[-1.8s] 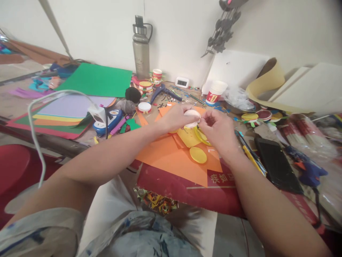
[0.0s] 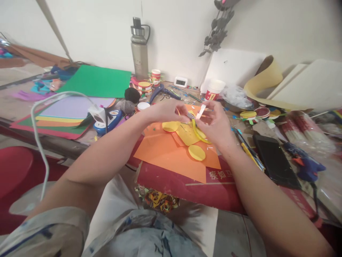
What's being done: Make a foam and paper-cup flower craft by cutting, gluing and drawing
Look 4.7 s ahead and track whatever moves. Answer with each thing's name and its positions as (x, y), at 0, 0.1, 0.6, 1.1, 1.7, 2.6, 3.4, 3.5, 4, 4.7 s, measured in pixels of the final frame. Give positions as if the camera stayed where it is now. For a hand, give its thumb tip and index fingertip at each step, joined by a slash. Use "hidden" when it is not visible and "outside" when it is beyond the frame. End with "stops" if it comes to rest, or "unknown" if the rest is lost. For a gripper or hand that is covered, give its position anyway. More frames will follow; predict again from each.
white paper cup base: (200, 112) (198, 113) (199, 113) (200, 111) (201, 107) (200, 109) (204, 106) (207, 106) (200, 107) (198, 107)
red cup base with yellow foam top: (171, 126) (171, 126) (171, 126) (181, 109) (195, 104) (191, 106) (197, 106) (197, 105) (195, 107) (192, 108)
left hand: (187, 123)/(186, 118) (196, 116)/(191, 117) (184, 125)/(186, 118) (182, 122)/(185, 114) (194, 119)/(200, 97) (193, 98)/(193, 98) (197, 117)/(205, 103) (196, 117)/(204, 102) (198, 122)/(202, 99) (197, 117)/(202, 103)
right hand: (194, 119)/(200, 106) (194, 120)/(198, 106) (195, 121)/(197, 107) (194, 117)/(200, 103) (194, 115)/(202, 99) (194, 116)/(202, 103) (198, 113)/(207, 99) (198, 112)/(208, 98) (195, 116)/(202, 100) (206, 108)/(205, 101)

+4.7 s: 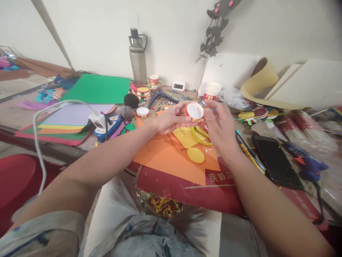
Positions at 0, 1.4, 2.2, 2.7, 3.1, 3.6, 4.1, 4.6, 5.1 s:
left hand: (194, 120)/(199, 107) (193, 124)/(201, 102) (194, 127)/(201, 102) (193, 127)/(201, 101) (193, 127)/(201, 102) (194, 127)/(200, 104) (193, 127)/(200, 103) (190, 109)/(196, 109) (191, 119)/(199, 100)
right hand: (202, 111)/(202, 104) (200, 113)/(198, 116) (192, 119)/(197, 105) (192, 119)/(195, 106) (192, 120)/(194, 105) (192, 120)/(195, 107) (191, 120)/(195, 107) (203, 111)/(198, 105) (201, 113)/(197, 112)

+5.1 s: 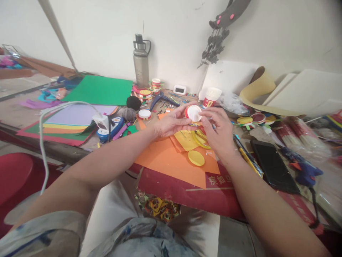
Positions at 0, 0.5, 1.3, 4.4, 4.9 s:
white paper cup base: (194, 113) (197, 118) (192, 125) hidden hidden
red cup base with yellow foam top: (188, 114) (192, 118) (182, 109) hidden hidden
small green foam piece: hidden hidden hidden (141, 127) (148, 117)
left hand: (193, 122)/(200, 104) (196, 130)/(204, 108) (185, 111)/(185, 102) unknown
right hand: (202, 117)/(198, 116) (194, 122)/(197, 110) (190, 128)/(189, 123) (145, 131)/(143, 129) (148, 123)/(151, 125)

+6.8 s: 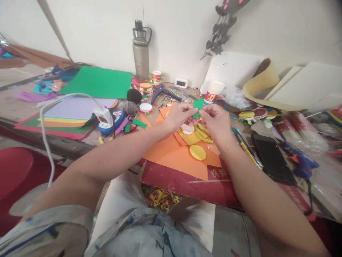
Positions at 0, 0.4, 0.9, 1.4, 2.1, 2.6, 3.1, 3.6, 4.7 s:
small green foam piece: (197, 106) (190, 106) (196, 107) (191, 103) (187, 99) (190, 101) (189, 109) (200, 110) (183, 86)
small green foam piece: (200, 105) (203, 107) (199, 106) (192, 104) (189, 99) (197, 104) (203, 111) (201, 112) (184, 87)
scissors with yellow and red handles: (201, 131) (201, 131) (201, 131) (201, 131) (201, 124) (215, 102) (215, 106) (212, 104) (199, 112)
left hand: (206, 107)/(196, 114) (197, 107)/(192, 111) (206, 110)/(195, 114) (193, 105)/(190, 109) (193, 99)/(184, 104) (203, 104)/(192, 108) (195, 109)/(185, 116) (208, 110)/(197, 115) (183, 83)/(177, 91)
right hand: (197, 111)/(201, 112) (199, 108)/(204, 111) (197, 112)/(201, 113) (209, 104)/(210, 107) (206, 130)/(208, 120) (200, 107)/(210, 97) (204, 100)/(209, 101) (198, 106)/(205, 100) (187, 114)/(191, 114)

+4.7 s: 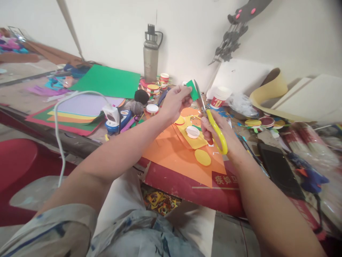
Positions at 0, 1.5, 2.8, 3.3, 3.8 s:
small green foam piece: (192, 90) (195, 93) (207, 111) (193, 89) (195, 90)
small green foam piece: (193, 91) (196, 94) (207, 111) (194, 90) (195, 90)
scissors with yellow and red handles: (207, 116) (209, 117) (228, 104) (211, 115) (209, 115)
left hand: (192, 87)/(186, 94) (200, 86)/(190, 97) (216, 112)/(203, 114) (197, 85)/(187, 92) (198, 86)/(189, 93)
right hand: (195, 117)/(198, 118) (195, 118)/(200, 122) (214, 106)/(217, 101) (201, 116)/(201, 119) (201, 116)/(201, 121)

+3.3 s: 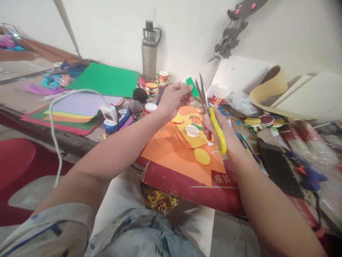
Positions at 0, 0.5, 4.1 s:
small green foam piece: (192, 87) (194, 88) (197, 99)
small green foam piece: (193, 88) (194, 89) (198, 99)
scissors with yellow and red handles: (210, 114) (208, 114) (223, 107)
left hand: (196, 83)/(186, 91) (197, 84)/(188, 92) (216, 104)/(202, 106)
right hand: (200, 114)/(201, 118) (200, 114)/(201, 120) (206, 109)/(210, 107)

